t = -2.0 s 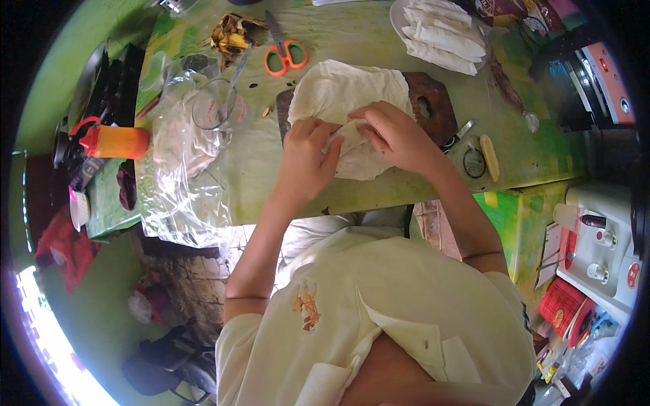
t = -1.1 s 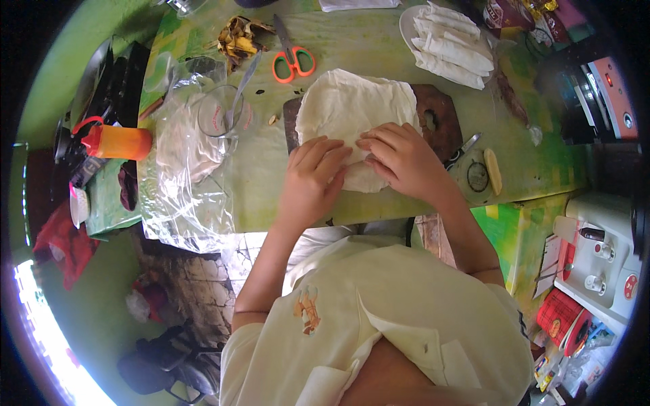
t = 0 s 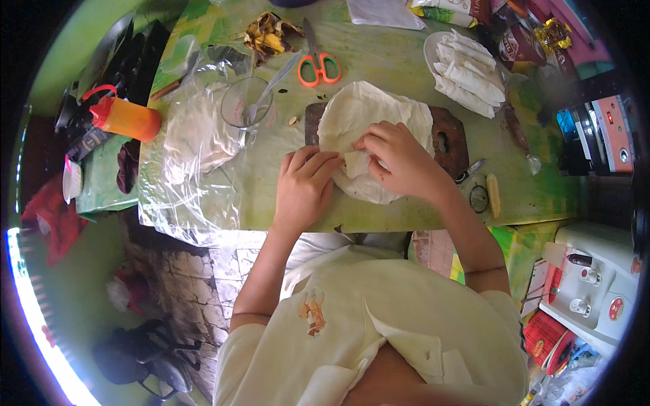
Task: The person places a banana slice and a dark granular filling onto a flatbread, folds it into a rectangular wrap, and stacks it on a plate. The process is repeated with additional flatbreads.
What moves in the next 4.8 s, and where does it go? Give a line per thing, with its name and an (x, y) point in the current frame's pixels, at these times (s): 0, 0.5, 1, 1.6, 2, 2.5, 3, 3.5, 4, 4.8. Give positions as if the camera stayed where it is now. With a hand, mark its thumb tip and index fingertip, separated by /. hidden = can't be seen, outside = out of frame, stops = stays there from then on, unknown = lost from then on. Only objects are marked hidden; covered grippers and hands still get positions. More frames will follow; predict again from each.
clear glass mug with red lettering: (249, 105) (249, 105) (249, 105) (249, 105) (248, 106) (286, 110) (324, 133) (324, 126) (319, 123) (278, 129)
metal fork: (269, 88) (269, 88) (269, 88) (269, 88) (270, 89) (325, 105) (359, 169) (387, 135) (386, 123) (392, 127)
left hand: (327, 177)/(338, 160) (326, 178)/(341, 160) (333, 179)/(349, 150) (318, 173)/(326, 146) (254, 131)/(247, 144) (287, 143)/(251, 164) (326, 175)/(280, 182) (340, 173)/(299, 181) (336, 167)/(297, 177) (295, 162)/(261, 181)
right hand: (371, 162)/(361, 149) (368, 167)/(359, 162) (372, 154)/(357, 127) (394, 168)/(371, 150) (396, 170)/(385, 155) (381, 155)/(375, 128) (368, 218)/(368, 168) (406, 142)/(394, 130) (437, 115)/(420, 112) (428, 115)/(414, 115)

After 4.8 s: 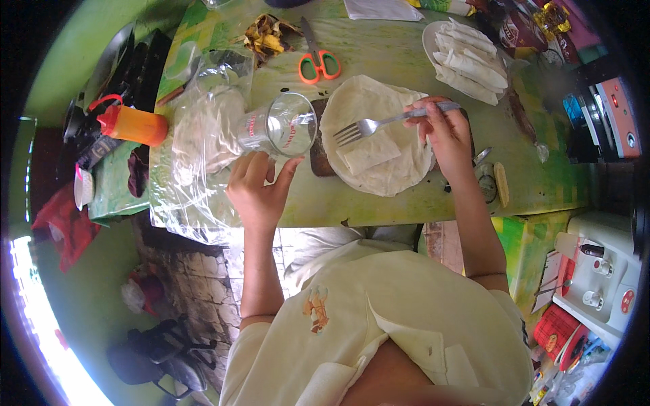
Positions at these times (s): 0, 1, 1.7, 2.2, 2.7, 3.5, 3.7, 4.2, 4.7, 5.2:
folded white flatbread wrap: (371, 153) (371, 153) (371, 153) (371, 154) (366, 158) (378, 176) (379, 176) (374, 162) (374, 161) (366, 143)
clear glass mug with red lettering: (279, 127) (278, 130) (260, 124) (248, 114) stops
metal fork: (394, 119) (434, 96) (285, 123) (263, 107) stops
left hand: (298, 158)/(266, 179) (289, 162)/(256, 184) (264, 146)/(254, 173) (259, 139)/(239, 141) (341, 162)/(353, 149) (368, 192)/(372, 171) (368, 193)/(370, 170) (361, 173)/(359, 158) (359, 172)/(366, 159) (359, 156)/(357, 143)
right hand: (429, 104)/(415, 106) (471, 89)/(458, 86) (384, 136)/(380, 114) (385, 160)/(371, 135) (388, 164)/(374, 144) (395, 189)/(389, 171) (395, 187)/(387, 169) (387, 163)/(381, 152) (389, 167)/(376, 154) (383, 151)/(374, 137)

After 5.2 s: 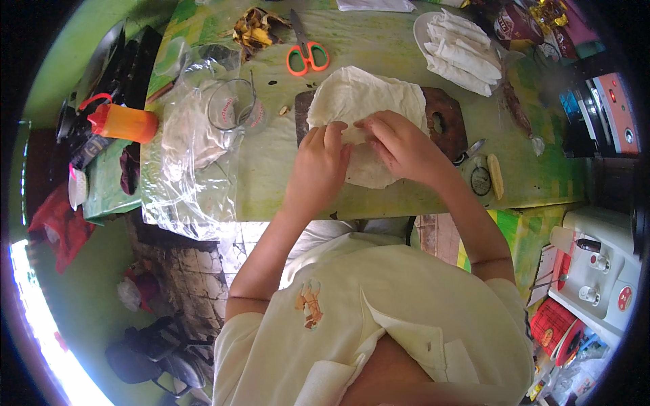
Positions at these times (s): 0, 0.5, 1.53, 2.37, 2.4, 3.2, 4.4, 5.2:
folded white flatbread wrap: (354, 135) (354, 124) (382, 146) (378, 153) (378, 152) (392, 185) (415, 9) (382, 4)
left hand: (348, 149)/(346, 135) (343, 131)/(344, 117) (365, 153)/(368, 135) (358, 164)/(357, 143) (357, 163)/(353, 143) (366, 176)/(379, 167) (388, 59)/outside (382, 32)/outside
right hand: (372, 143)/(364, 129) (365, 120)/(360, 111) (396, 151)/(399, 137) (411, 150)/(417, 134) (411, 150)/(419, 133) (408, 184)/(412, 141) (438, 3)/outside (411, 35)/outside

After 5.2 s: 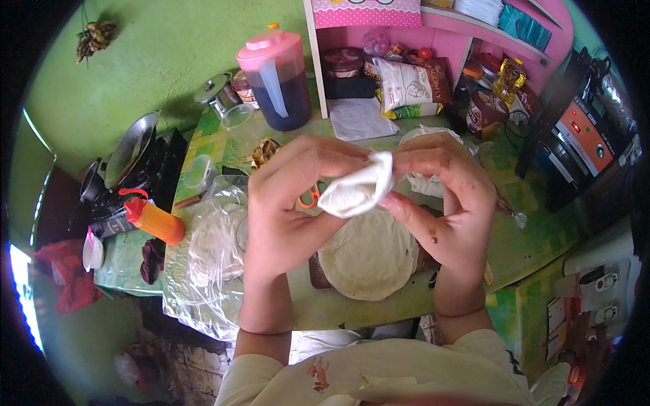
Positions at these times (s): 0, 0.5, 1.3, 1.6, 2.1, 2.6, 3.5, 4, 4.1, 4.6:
folded white flatbread wrap: (360, 189) (362, 218) (346, 159) (353, 159) (346, 155) (340, 151) (353, 157) (355, 179) (365, 176) (380, 231)
left hand: (364, 196)/(361, 169) (370, 230)/(380, 198) (351, 188)/(321, 136) (358, 189)/(332, 140) (361, 177)/(338, 129) (356, 176)/(338, 127) (361, 179)/(342, 129) (355, 185)/(360, 156) (361, 193)/(370, 167) (376, 236)/(392, 208)
right hand: (382, 196)/(387, 166) (388, 225)/(387, 201) (392, 222)/(420, 149) (395, 192)/(410, 159) (397, 158)/(401, 141) (380, 179)/(383, 150) (402, 160)/(403, 136) (391, 190)/(397, 158) (401, 187)/(406, 156) (396, 243)/(397, 209)

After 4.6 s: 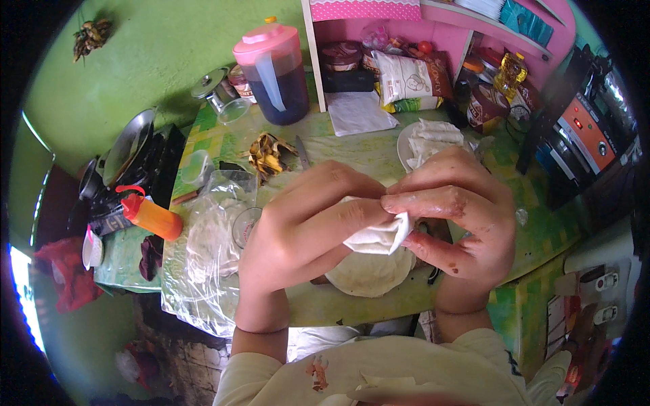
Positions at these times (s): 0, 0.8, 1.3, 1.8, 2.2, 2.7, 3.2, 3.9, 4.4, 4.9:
folded white flatbread wrap: (376, 227) (379, 188) (372, 181) (371, 187) (378, 183) (373, 170) (377, 180) (366, 177) (368, 182) (371, 174)
left hand: (372, 232)/(388, 203) (369, 219)/(364, 159) (368, 207)/(362, 163) (359, 201)/(365, 172) (363, 203)/(360, 170) (361, 191)/(348, 151) (362, 202)/(361, 167) (362, 196)/(362, 162) (358, 194)/(361, 163) (365, 189)/(352, 129)
right hand: (392, 240)/(393, 204) (404, 176)/(419, 157) (392, 181)/(402, 152) (388, 201)/(400, 182) (382, 197)/(390, 157) (403, 175)/(426, 124) (402, 169)/(414, 149) (380, 185)/(387, 154) (382, 188)/(389, 168) (391, 158)/(390, 127)

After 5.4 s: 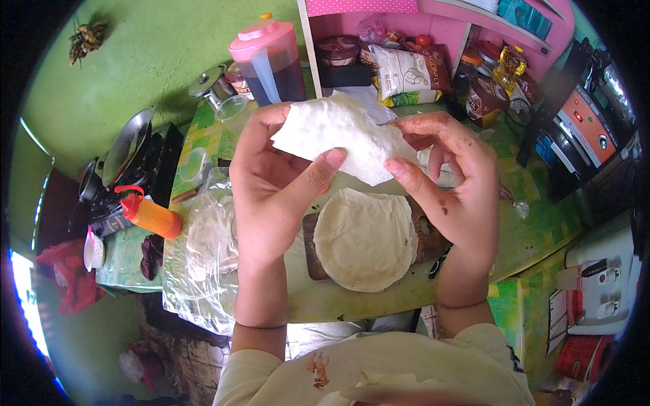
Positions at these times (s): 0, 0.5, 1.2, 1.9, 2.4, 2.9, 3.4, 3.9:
folded white flatbread wrap: (343, 137) (348, 140) (344, 134) (368, 163) (359, 175) (361, 162) (361, 173) (401, 220)
left hand: (336, 153)/(304, 108) (343, 158)/(312, 109) (344, 151)/(313, 108) (351, 177)/(360, 142) (353, 187)/(345, 160) (357, 166)/(347, 153) (356, 167)/(351, 144) (394, 222)/(393, 215)
right hand: (387, 166)/(399, 131) (391, 148)/(404, 130) (361, 177)/(370, 135) (375, 181)/(381, 152) (378, 190)/(382, 158) (381, 159)/(380, 117) (375, 184)/(383, 155) (413, 228)/(418, 209)

